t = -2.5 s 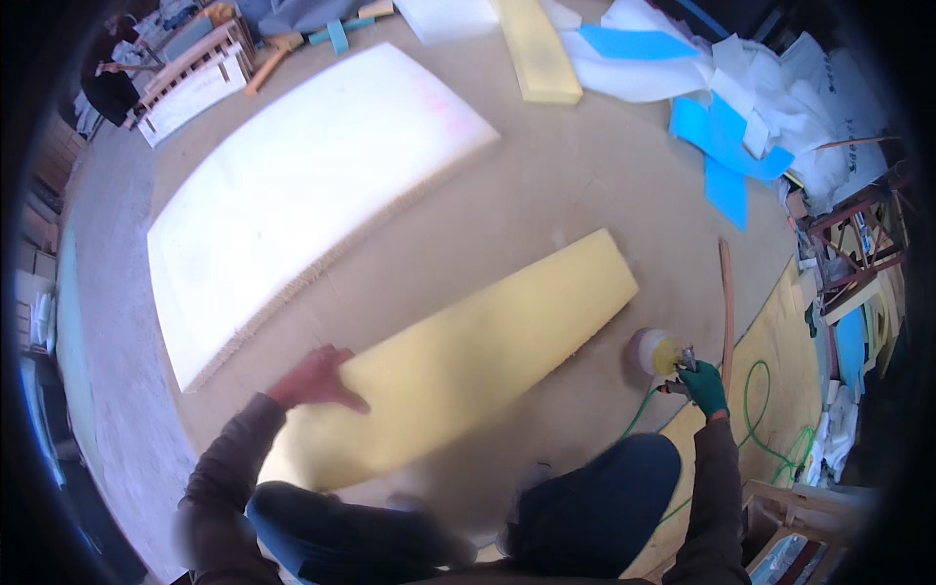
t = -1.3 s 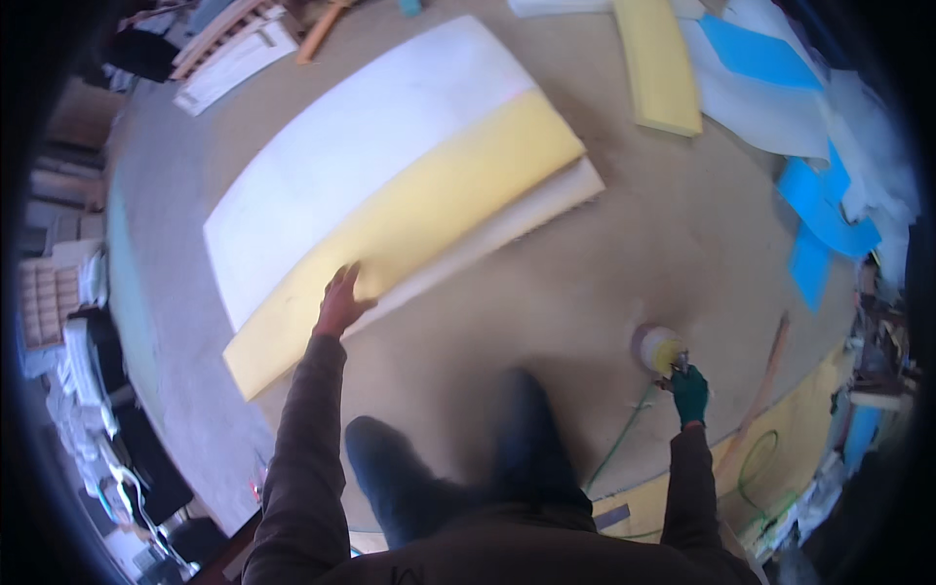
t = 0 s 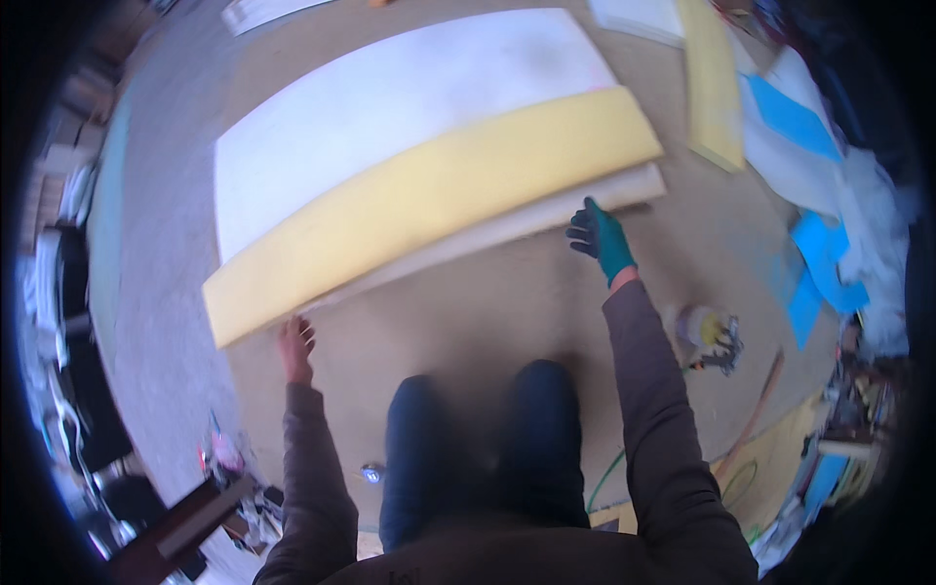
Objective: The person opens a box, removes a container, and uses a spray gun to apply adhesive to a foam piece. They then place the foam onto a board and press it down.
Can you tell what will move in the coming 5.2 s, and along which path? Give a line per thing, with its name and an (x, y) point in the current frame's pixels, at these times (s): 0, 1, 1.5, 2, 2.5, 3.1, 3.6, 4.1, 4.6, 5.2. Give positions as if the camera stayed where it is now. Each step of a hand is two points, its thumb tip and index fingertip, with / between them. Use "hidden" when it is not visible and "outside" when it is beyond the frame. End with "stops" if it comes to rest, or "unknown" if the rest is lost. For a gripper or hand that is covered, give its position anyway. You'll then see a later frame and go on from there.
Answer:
long yellow foam strip: (424, 197) (455, 204) (453, 202) (446, 204) (395, 223) (371, 232) (362, 233) (369, 232) (406, 228) (451, 183)
left hand: (294, 315)/(302, 318) (287, 302)/(294, 301) (289, 301)/(297, 297) (291, 300)/(302, 296) (302, 295)/(315, 296) (274, 297)/(282, 304) (279, 299)/(287, 302) (279, 309)/(299, 315) (411, 301)/(405, 293) (311, 426)/(302, 430)
right hand: (588, 201)/(577, 216) (554, 207)/(546, 234) (549, 203)/(545, 227) (552, 206)/(548, 229) (561, 199)/(559, 222) (568, 193)/(565, 212) (573, 190)/(566, 212) (569, 198)/(562, 209) (571, 223)/(566, 235) (682, 392)/(702, 389)

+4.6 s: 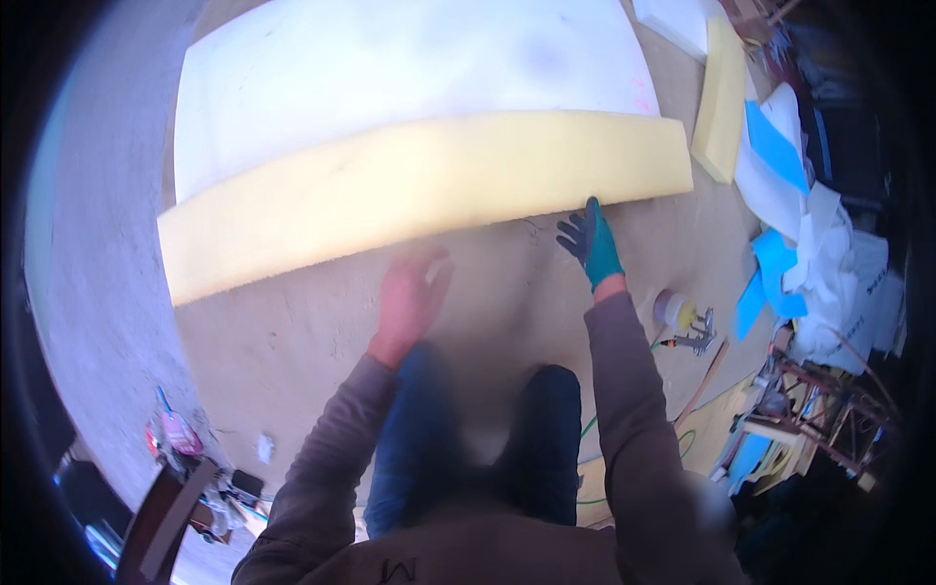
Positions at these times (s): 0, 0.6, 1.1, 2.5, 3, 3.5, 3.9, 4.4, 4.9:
long yellow foam strip: (424, 178) (457, 126) stops
adhesive spray gun with canister: (683, 317) (683, 317) (702, 324) (669, 365) (695, 374) (702, 373) (686, 379) (638, 390) (556, 397)
left hand: (442, 267)/(436, 258) (291, 404)/(279, 411) (299, 442)/(294, 442) (327, 485)/(321, 484) (334, 484)/(324, 482) (340, 484)/(333, 483) (345, 482)/(334, 481) (360, 484)/(356, 485) (374, 494)/(370, 494)
right hand: (595, 204)/(577, 210) (650, 365)/(665, 364) (661, 330)/(677, 326) (649, 332)/(650, 325) (678, 340)/(670, 335) (681, 339)/(681, 336) (666, 343)/(666, 337) (615, 347)/(618, 336) (541, 350)/(547, 333)

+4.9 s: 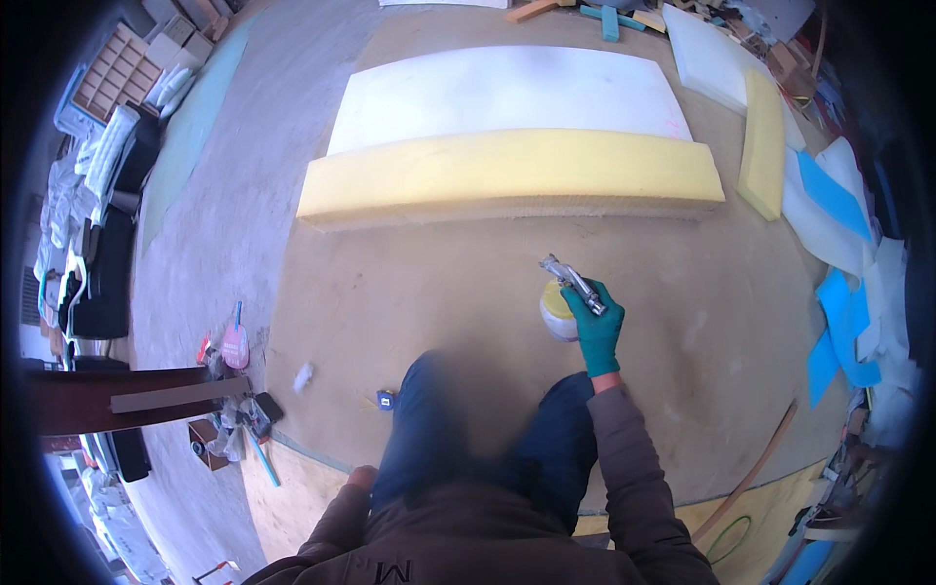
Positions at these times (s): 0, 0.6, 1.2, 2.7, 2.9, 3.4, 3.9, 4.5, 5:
adhesive spray gun with canister: (563, 295) (467, 286) (416, 288) (418, 297) (445, 295) (496, 299) (555, 315) (621, 329) (667, 340)
left hand: (381, 476)/(378, 478) (372, 456)/(371, 456) (367, 477)/(365, 476) (357, 469)/(356, 469) (355, 464)/(355, 465) (347, 453)/(349, 456) (344, 449)/(344, 452) (335, 451)/(334, 453) (333, 440)/(330, 440)
right hand: (568, 293)/(576, 283) (469, 279)/(479, 269) (416, 283)/(426, 273) (410, 292)/(425, 282) (440, 287)/(455, 281) (495, 288)/(509, 285) (561, 300)/(569, 300) (633, 316)/(634, 319) (681, 331)/(678, 334)

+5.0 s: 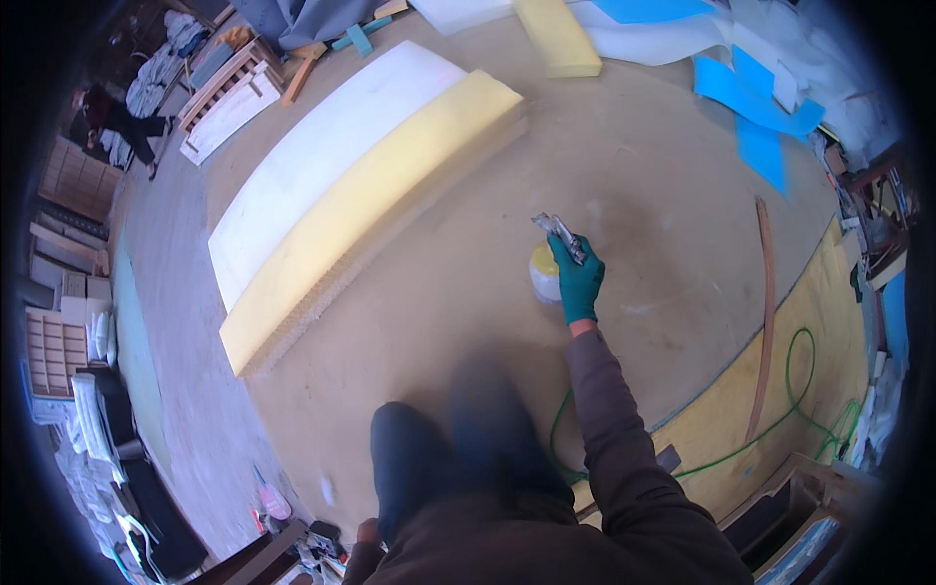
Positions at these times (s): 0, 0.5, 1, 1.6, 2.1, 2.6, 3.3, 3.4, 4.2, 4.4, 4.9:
adhesive spray gun with canister: (551, 256) (589, 241) (592, 238) (599, 244) (583, 251) (592, 238) (580, 247) (585, 248) (564, 286) (550, 296) (514, 312)
right hand: (555, 239)/(561, 242) (598, 224)/(600, 227) (598, 223)/(600, 227) (605, 232)/(606, 234) (593, 237)/(592, 240) (602, 227)/(603, 229) (590, 234)/(591, 236) (595, 236)/(597, 237) (571, 274)/(576, 274) (556, 284)/(560, 283) (525, 300)/(530, 294)

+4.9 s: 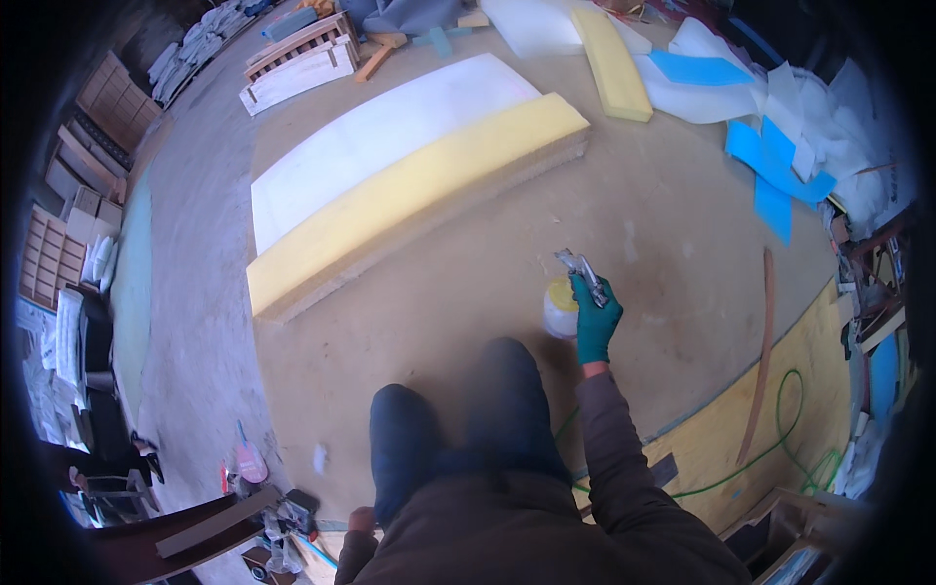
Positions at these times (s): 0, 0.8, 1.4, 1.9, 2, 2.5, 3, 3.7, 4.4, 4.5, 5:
adhesive spray gun with canister: (566, 291) (482, 314) (418, 331) (385, 342) (383, 343) (414, 329) (459, 310) (548, 291) (504, 305) (489, 308) (432, 323)
left hand: (375, 512)/(375, 513) (374, 518)/(377, 520) (383, 520)/(386, 523) (382, 524)/(387, 529) (381, 525)/(387, 530) (383, 523)/(385, 525) (373, 518)/(376, 522) (365, 516)/(372, 520) (366, 520)/(369, 525) (368, 522)/(370, 526) (377, 528)/(381, 531)
right hand: (578, 281)/(582, 279) (488, 300)/(494, 294) (419, 323)/(424, 313) (384, 339)/(390, 327) (384, 340)/(389, 329) (413, 321)/(420, 311) (457, 297)/(466, 292) (560, 273)/(562, 275) (510, 292)/(513, 290) (493, 296)/(498, 293) (429, 314)/(436, 306)

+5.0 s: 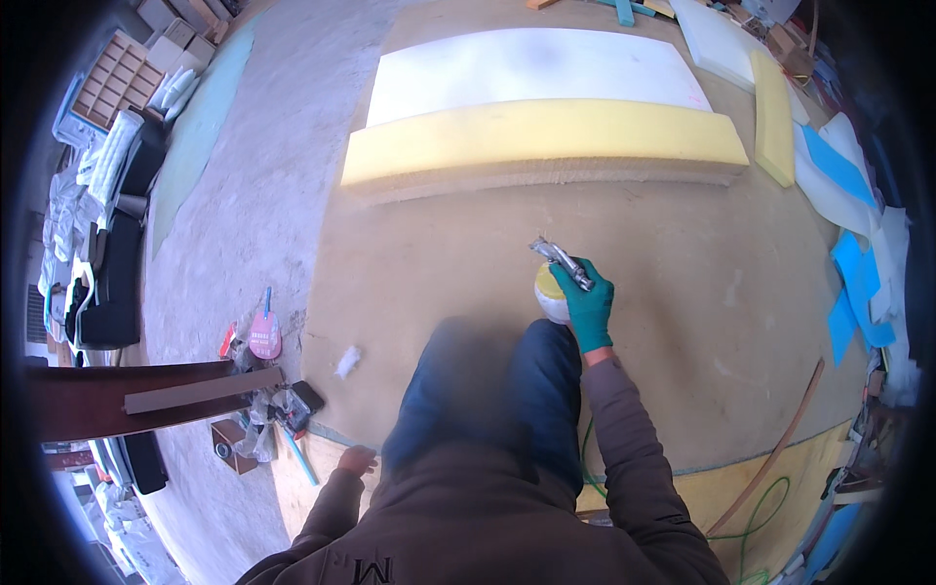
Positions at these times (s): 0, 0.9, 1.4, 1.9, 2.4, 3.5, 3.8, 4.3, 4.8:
adhesive spray gun with canister: (554, 278) (504, 273) (515, 274) (541, 274) (599, 282) (692, 304) (714, 309) (730, 310) (685, 304)
left hand: (372, 451)/(374, 455) (374, 455)/(376, 458) (377, 453)/(379, 457) (373, 451)/(375, 456) (369, 447)/(370, 452) (354, 444)/(351, 441) (352, 429)/(351, 435) stops
right hand: (558, 268)/(565, 262) (503, 267)/(514, 260) (514, 267)/(523, 260) (542, 264)/(552, 261) (607, 265)/(612, 268) (710, 294)/(707, 296) (733, 302)/(729, 303) (748, 304)/(742, 308) (701, 293)/(698, 297)

